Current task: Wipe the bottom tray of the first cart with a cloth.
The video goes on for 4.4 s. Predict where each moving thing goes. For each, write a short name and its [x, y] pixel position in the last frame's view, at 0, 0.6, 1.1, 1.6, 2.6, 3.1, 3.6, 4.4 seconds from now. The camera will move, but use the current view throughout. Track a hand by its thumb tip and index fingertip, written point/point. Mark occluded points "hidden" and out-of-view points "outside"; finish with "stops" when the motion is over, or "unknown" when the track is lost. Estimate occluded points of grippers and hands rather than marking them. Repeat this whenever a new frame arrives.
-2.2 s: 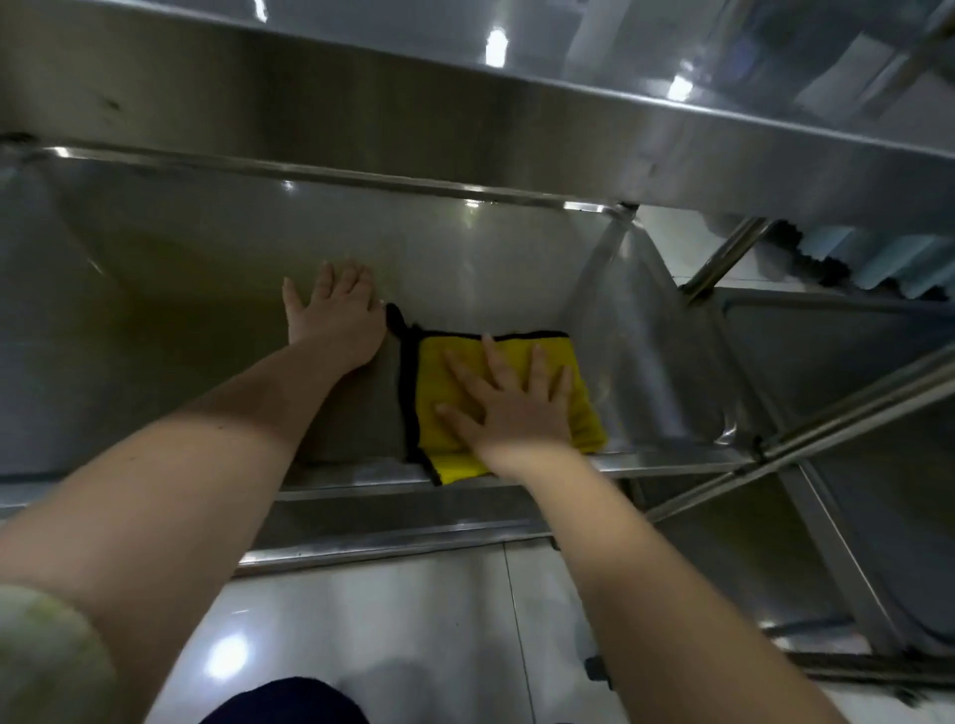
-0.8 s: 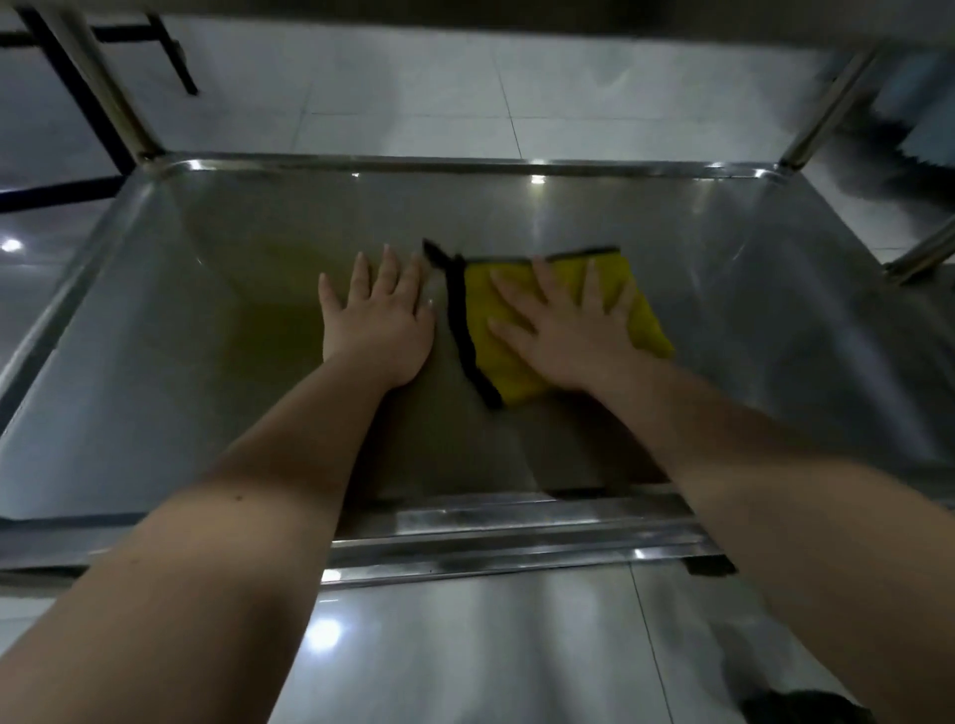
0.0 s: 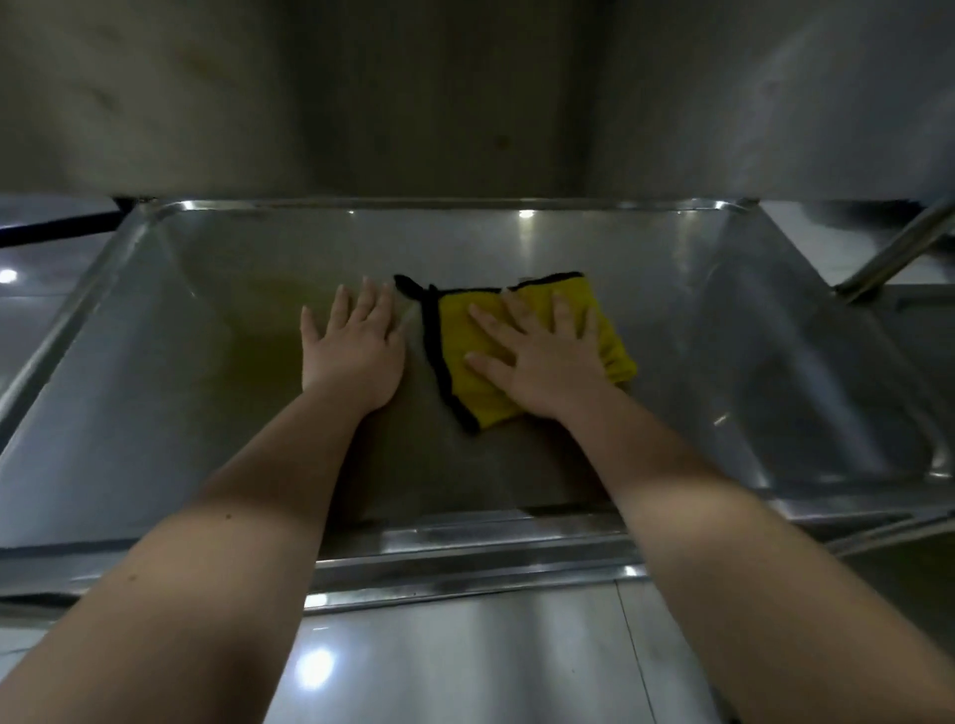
yellow cloth with black trim: [522, 346] [663, 413] [498, 429] [433, 445] [314, 452] [324, 374] [341, 304] [107, 507]
left hand: [396, 322]/[386, 278] [406, 323]/[394, 283] [365, 307]/[370, 278] [485, 431]/[461, 362] [396, 454]/[373, 370] [400, 374]/[396, 320] [417, 305]/[393, 261] [201, 497]/[177, 412]
right hand: [471, 355]/[477, 304] [602, 410]/[612, 351] [416, 437]/[446, 371] [504, 310]/[495, 287] [455, 334]/[459, 292] [451, 330]/[457, 291] [449, 334]/[456, 295] [326, 348]/[337, 304]

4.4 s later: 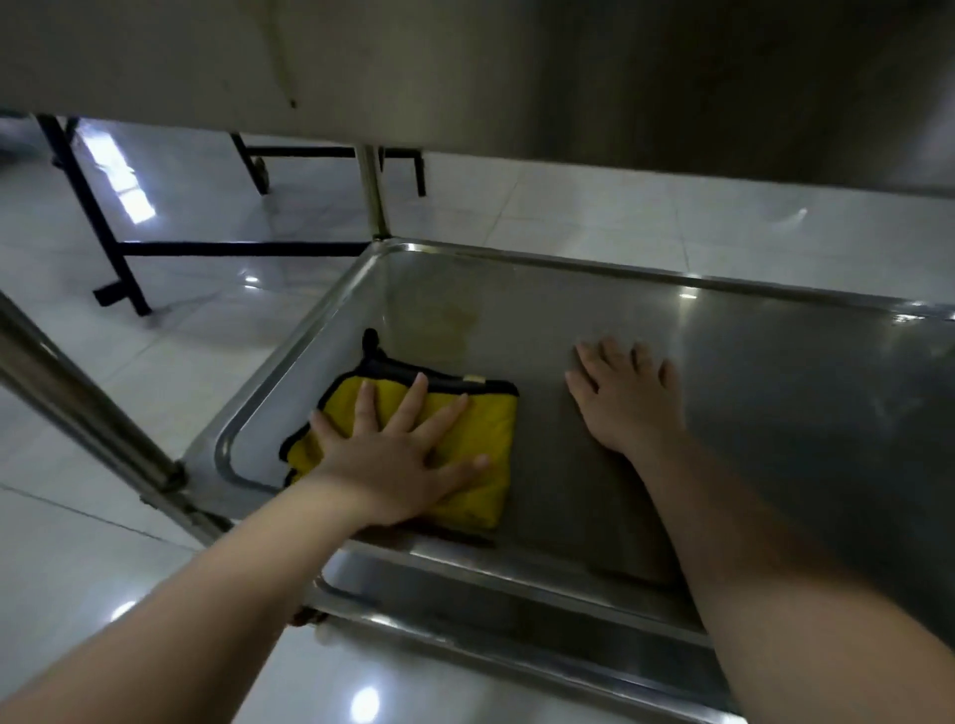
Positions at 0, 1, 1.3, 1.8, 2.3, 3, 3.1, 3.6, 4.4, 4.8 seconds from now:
yellow cloth with black trim: [406, 445] [467, 330] [431, 426] [466, 338] [302, 421] [376, 301] [346, 341] [371, 307] [385, 415] [356, 384]
left hand: [478, 460]/[461, 388] [531, 345]/[516, 305] [487, 446]/[490, 383] [546, 339]/[525, 299] [393, 422]/[383, 359] [444, 308]/[431, 273] [418, 344]/[411, 300] [446, 311]/[430, 272] [483, 417]/[456, 355] [444, 377]/[407, 330]
right hand: [573, 369]/[584, 335] [563, 359]/[571, 328] [562, 357]/[570, 324] [562, 355]/[569, 326] [543, 349]/[552, 317] [450, 336]/[462, 309] [453, 335]/[463, 310] [455, 337]/[464, 310] [634, 391]/[638, 356] [636, 384]/[640, 350]

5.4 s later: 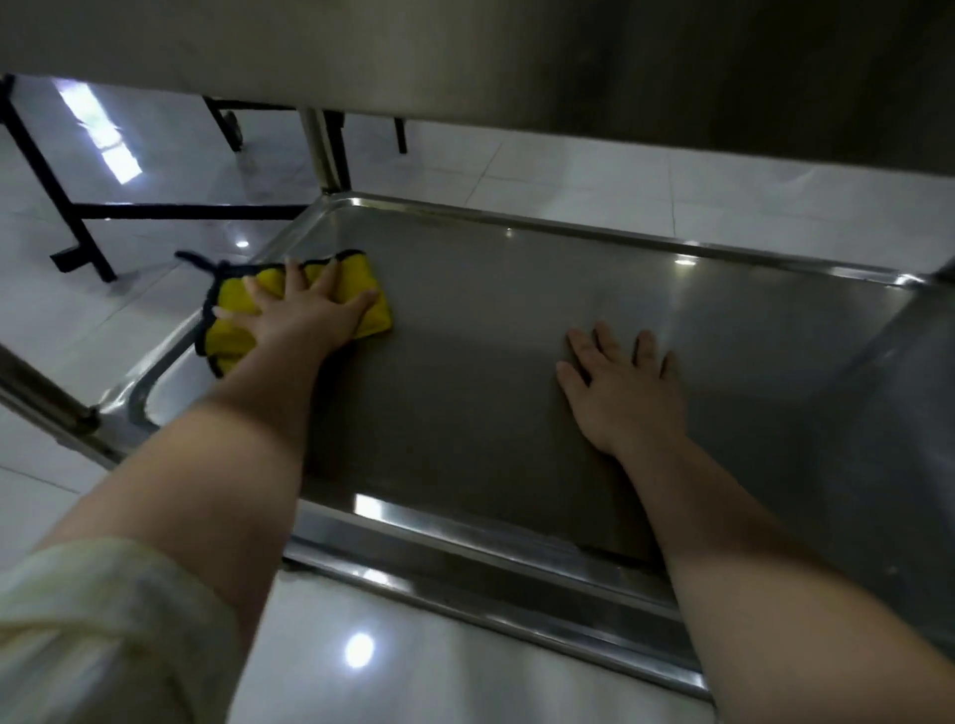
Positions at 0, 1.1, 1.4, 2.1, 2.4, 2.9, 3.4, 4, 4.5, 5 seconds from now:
yellow cloth with black trim: [291, 311] [405, 359] [548, 347] [597, 478] [394, 439] [668, 484] outside [911, 371] outside outside
left hand: [372, 290]/[326, 261] [486, 362]/[452, 311] [637, 338]/[580, 295] [707, 524]/[672, 430] [496, 429]/[443, 369] [560, 356]/[562, 343] [665, 397]/[658, 363] [672, 389]/[668, 355] [671, 393]/[668, 360] [670, 397]/[664, 367]
right hand: [562, 361]/[576, 323] [719, 424]/[728, 377] [713, 421]/[726, 374] [712, 426]/[721, 380] [707, 427]/[717, 383] [607, 462]/[660, 396] outside [841, 341]/[884, 317] [906, 441]/[945, 399] [950, 538]/outside

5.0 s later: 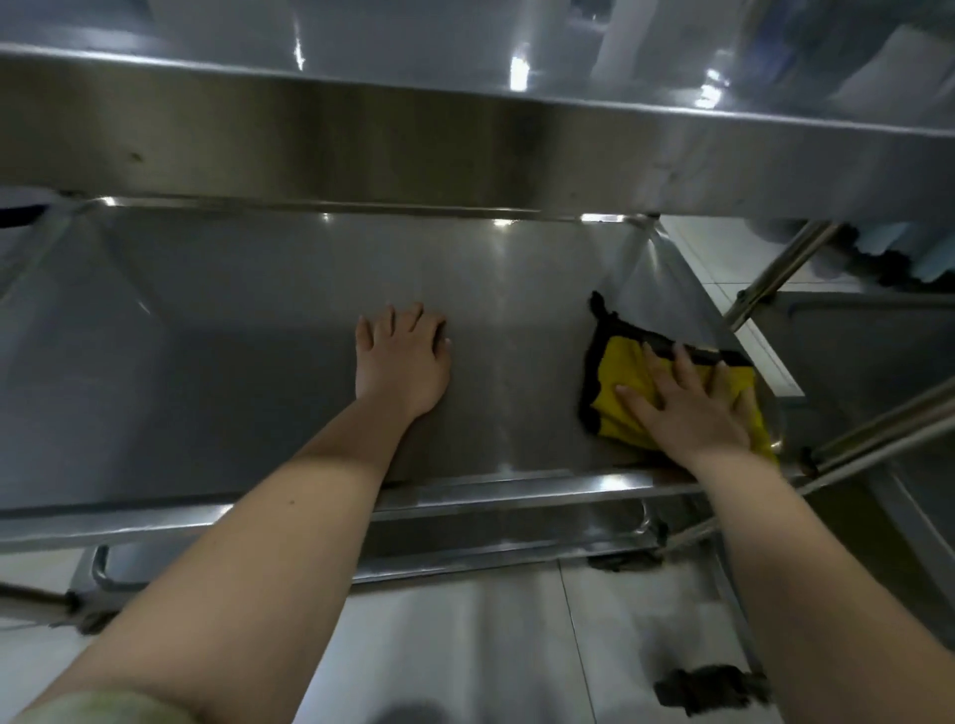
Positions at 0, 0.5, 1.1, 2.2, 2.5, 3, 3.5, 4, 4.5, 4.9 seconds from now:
yellow cloth with black trim: [675, 394] [512, 413] [583, 400] [549, 470] [542, 508] [524, 458] [539, 516] [494, 415] [519, 443] [597, 460]
left hand: [443, 337]/[438, 313] [483, 440]/[492, 421] [504, 387]/[522, 342] [521, 485]/[529, 464] [528, 545]/[527, 530] [454, 478]/[444, 446] [452, 476]/[443, 445] [454, 477]/[444, 446] [455, 479]/[446, 447] [424, 495]/[418, 462]
right hand: [619, 386]/[649, 341] [553, 484]/[555, 444] [655, 350]/[632, 341] [588, 473]/[580, 462] [591, 542]/[587, 528] [489, 458]/[500, 421] [502, 525]/[511, 479] [459, 422]/[472, 388] [485, 450]/[497, 414] [557, 456]/[580, 429]

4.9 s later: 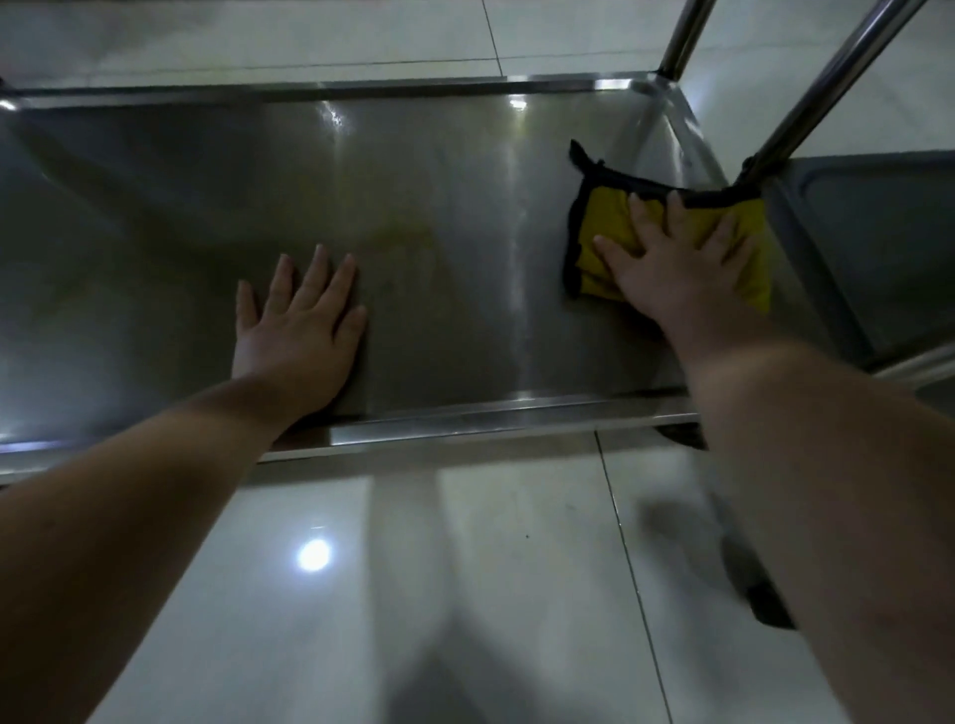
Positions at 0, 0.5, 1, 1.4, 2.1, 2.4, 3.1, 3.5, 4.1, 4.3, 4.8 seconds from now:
yellow cloth with black trim: [668, 243] [689, 286] [640, 334] [527, 356] [520, 267] [476, 309] [404, 205] [404, 362] [419, 192] [537, 204] [562, 259]
left hand: [355, 305]/[344, 253] [363, 308]/[354, 257] [370, 317]/[361, 264] [382, 329]/[371, 275] [329, 307]/[322, 256] [317, 308]/[313, 256] [309, 310]/[292, 254] [304, 314]/[288, 257] [297, 320]/[280, 262] [306, 324]/[288, 266] [186, 318]/[183, 267]
right hand: [595, 238]/[637, 196] [613, 291]/[645, 238] [578, 346]/[600, 278] [442, 385]/[466, 311] [455, 279]/[493, 218] [415, 339]/[441, 270] [345, 230]/[381, 181] [348, 407]/[371, 324] [368, 214]/[398, 163] [473, 205]/[512, 175] [506, 273]/[540, 222]

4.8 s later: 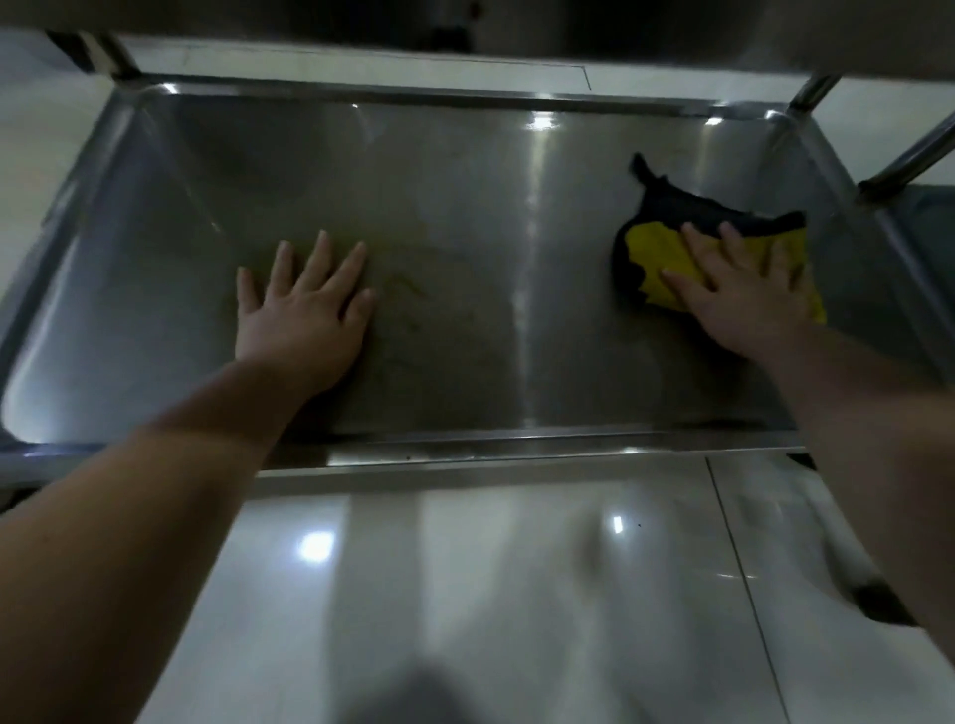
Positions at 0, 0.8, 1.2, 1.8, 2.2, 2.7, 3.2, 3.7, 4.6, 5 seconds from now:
yellow cloth with black trim: [716, 261] [654, 323] [558, 341] [466, 369] [466, 362] [274, 322] [157, 291] [210, 293] [236, 322] [109, 343]
left hand: [367, 288]/[358, 240] [364, 303]/[359, 253] [346, 304]/[346, 254] [337, 291]/[331, 237] [570, 395]/[564, 324] [395, 298]/[344, 238] [270, 271]/[213, 226] [310, 317]/[293, 244] [343, 279]/[274, 240] [236, 341]/[195, 275]
right hand: [661, 271]/[689, 225] [580, 322]/[621, 270] [502, 382]/[517, 302] [407, 395]/[422, 325] [566, 293]/[561, 267] [495, 324]/[519, 266] [509, 318]/[521, 263] [495, 325]/[520, 265] [479, 325]/[502, 266] [474, 323]/[495, 266]

